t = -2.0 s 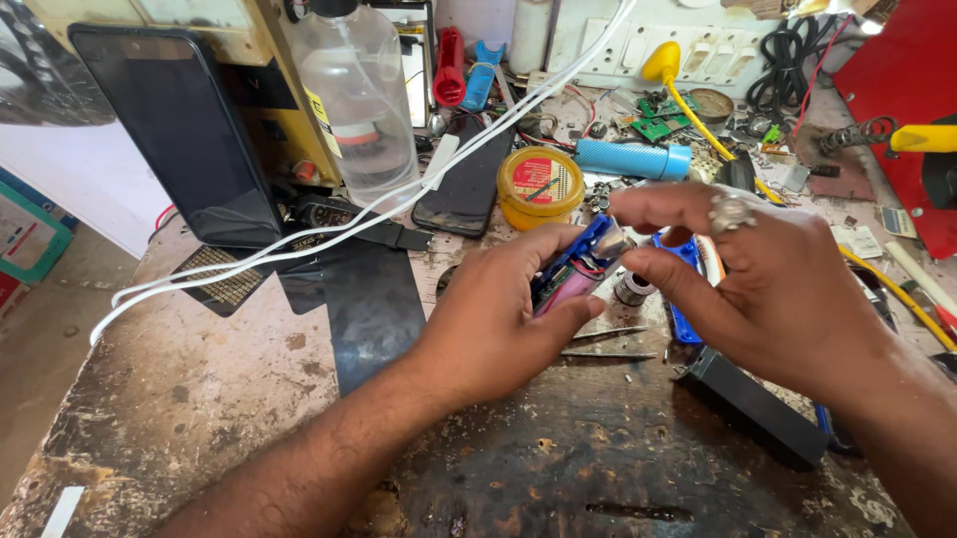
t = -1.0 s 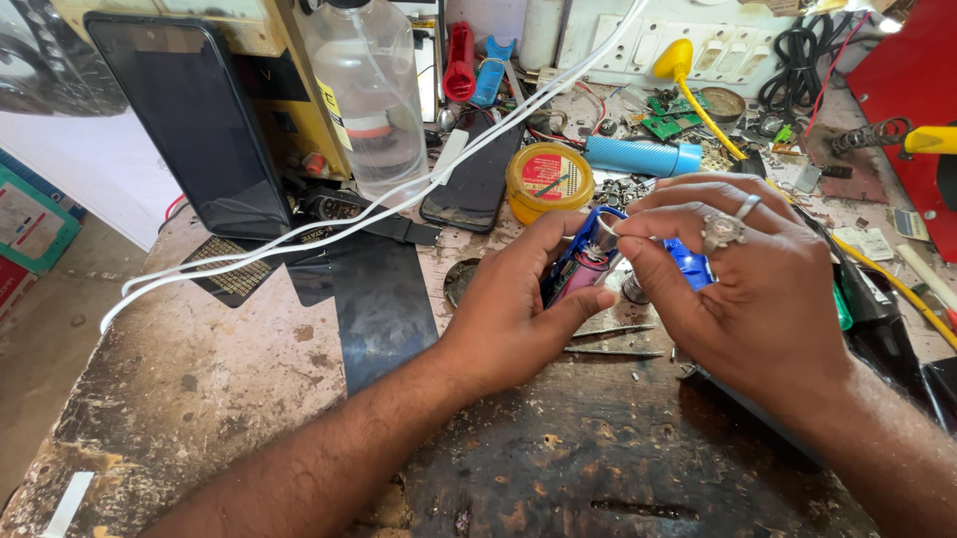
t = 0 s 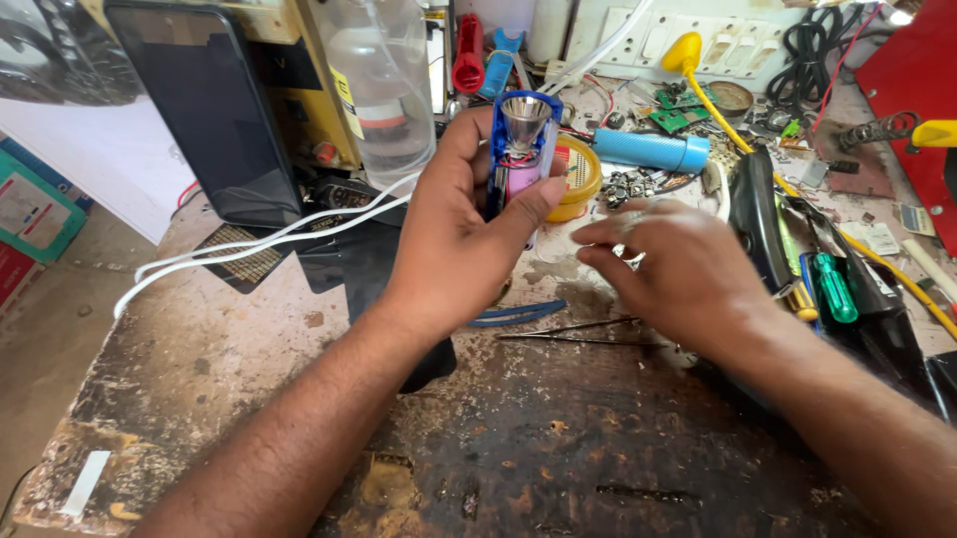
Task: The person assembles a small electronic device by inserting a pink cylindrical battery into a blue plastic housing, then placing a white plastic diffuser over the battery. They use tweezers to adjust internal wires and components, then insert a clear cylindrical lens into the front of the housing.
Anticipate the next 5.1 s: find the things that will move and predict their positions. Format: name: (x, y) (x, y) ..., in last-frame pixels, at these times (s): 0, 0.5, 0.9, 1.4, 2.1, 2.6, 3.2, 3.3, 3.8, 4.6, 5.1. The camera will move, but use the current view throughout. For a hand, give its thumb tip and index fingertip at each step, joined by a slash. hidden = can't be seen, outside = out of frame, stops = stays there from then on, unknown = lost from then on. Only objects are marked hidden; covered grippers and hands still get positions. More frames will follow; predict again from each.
blue flashlight housing with pink battery and reflector: (522, 154) (532, 155) (527, 156) (514, 157) (524, 171) (527, 172) (528, 171) (530, 171) (562, 205) (546, 190) (548, 194)
clear round lens: hidden hidden hidden (634, 190) (657, 189) (667, 181) (663, 186) (667, 184) (692, 131) (622, 193) (625, 190)
left hand: (553, 190)/(535, 136) (557, 187)/(541, 138) (556, 188)/(538, 137) (549, 186)/(528, 136) (556, 198)/(540, 152) (559, 199)/(543, 153) (559, 200)/(540, 150) (560, 203)/(542, 152) (584, 234)/(567, 179) (575, 222)/(556, 172) (577, 226)/(561, 181)
right hand: (586, 258)/(582, 238) (553, 270)/(574, 251) (552, 268)/(568, 241) (641, 211)/(625, 166) (689, 171)/(655, 166) (692, 176)/(651, 168) (705, 180)/(624, 148) (713, 178)/(627, 151) (715, 158)/(673, 94) (597, 239)/(641, 136) (621, 220)/(629, 160)

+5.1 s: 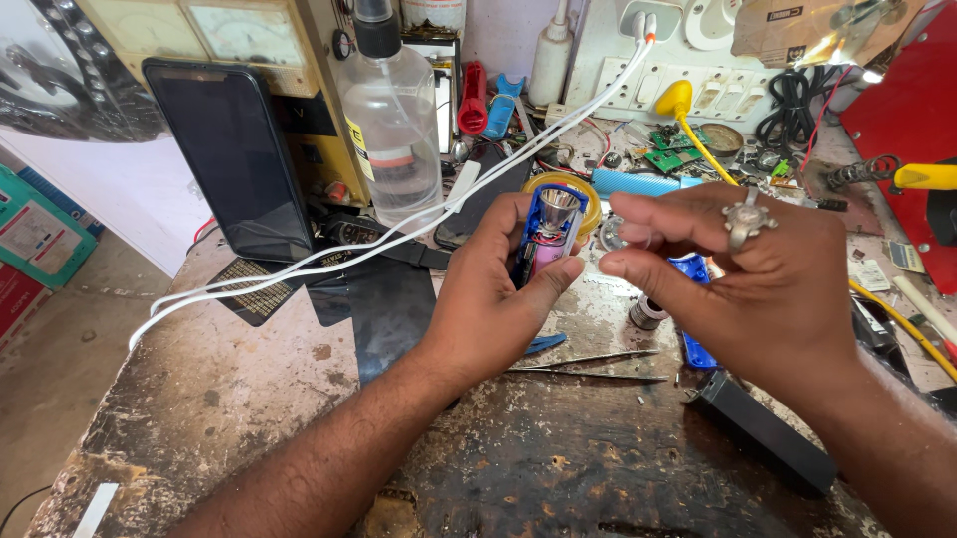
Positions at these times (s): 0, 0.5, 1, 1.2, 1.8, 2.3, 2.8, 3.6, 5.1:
blue flashlight housing with pink battery and reflector: (549, 235) (552, 236) (550, 233) (549, 231) (541, 217) (550, 216) (548, 219) (553, 222) (579, 267)
clear round lens: (622, 235) (630, 229) (638, 202) (620, 214) hidden hidden hidden hidden (604, 244)
left hand: (576, 265)/(561, 222) (580, 267)/(562, 219) (577, 266)/(558, 220) (579, 263)/(561, 213) (571, 245)/(554, 205) (576, 249)/(553, 203) (580, 252)/(563, 212) (583, 257)/(565, 211) (611, 296)/(594, 227)
right hand: (619, 262)/(625, 206) (651, 233)/(642, 209) (679, 204)/(644, 209) (665, 214)/(640, 212) (304, 529)/(309, 498) (446, 429)/(436, 404) (665, 501)/(653, 470) (730, 516)/(716, 474) (626, 272)/(645, 205)

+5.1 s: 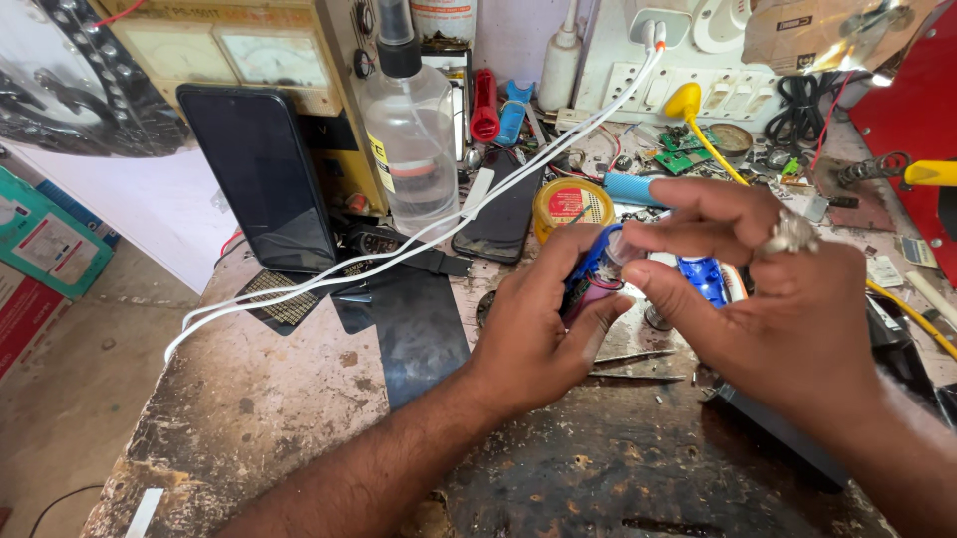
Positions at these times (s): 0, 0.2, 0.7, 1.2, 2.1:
blue flashlight housing with pink battery and reflector: (595, 272) (597, 272) (605, 275) (599, 278) (615, 297)
clear round lens: (621, 250) (621, 257) (626, 267) (618, 275) (630, 299)
left hand: (628, 300)/(609, 233) (624, 302)/(596, 231) (621, 301)/(602, 236) (610, 301)/(599, 242) (604, 316)/(608, 257)
right hand: (643, 277)/(661, 212) (635, 281)/(661, 219) (631, 290)/(659, 251) (622, 309)/(636, 267) (635, 340)/(628, 261)

